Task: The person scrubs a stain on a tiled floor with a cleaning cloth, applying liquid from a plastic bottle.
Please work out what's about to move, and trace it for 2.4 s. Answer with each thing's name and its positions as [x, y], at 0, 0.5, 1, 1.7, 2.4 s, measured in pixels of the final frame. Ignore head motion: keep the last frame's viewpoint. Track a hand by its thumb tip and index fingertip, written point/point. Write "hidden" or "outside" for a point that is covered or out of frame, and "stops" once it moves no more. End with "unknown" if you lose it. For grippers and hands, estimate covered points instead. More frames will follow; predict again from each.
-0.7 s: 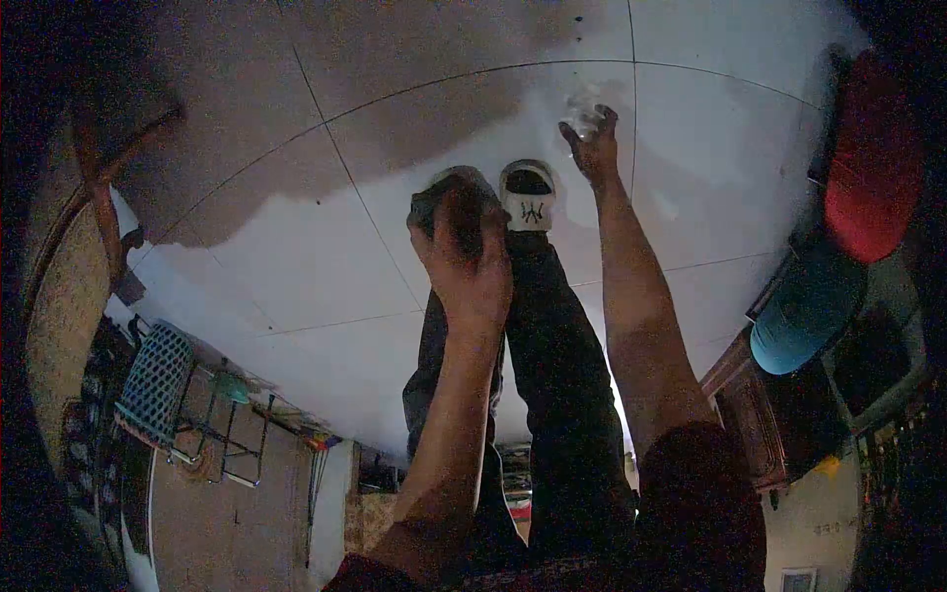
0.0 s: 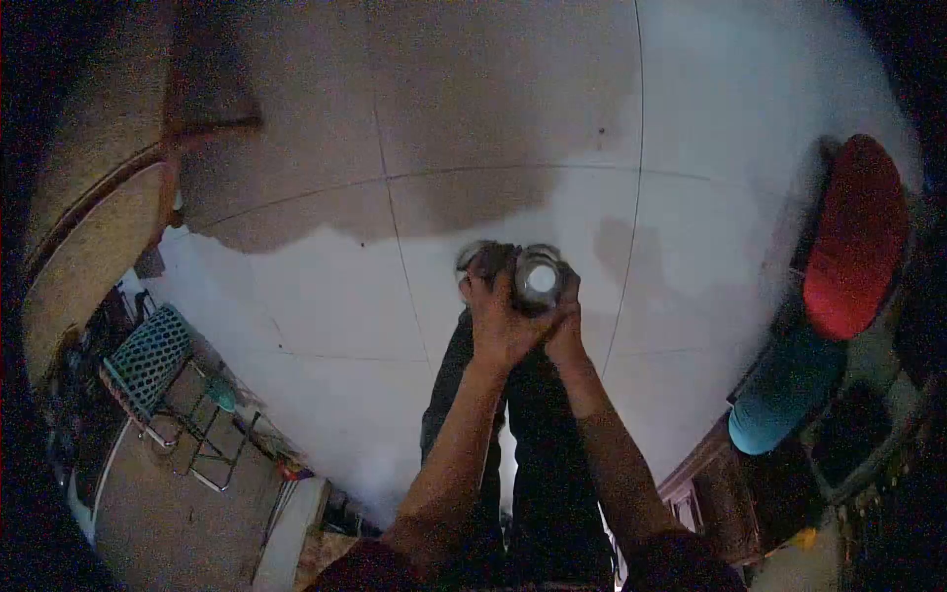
clear plastic bottle with white cap: [539, 277] [468, 377] [393, 434] [603, 141] outside
dark cleaning cloth: [493, 266] [430, 328] [358, 392] [272, 359] outside
left hand: [559, 311]/[511, 250] [501, 403]/[457, 337] [425, 454]/[369, 379] [291, 359]/[286, 338] outside
right hand: [545, 274]/[544, 257] [457, 407]/[485, 350] [433, 465]/[429, 403] [524, 186]/[598, 106] outside

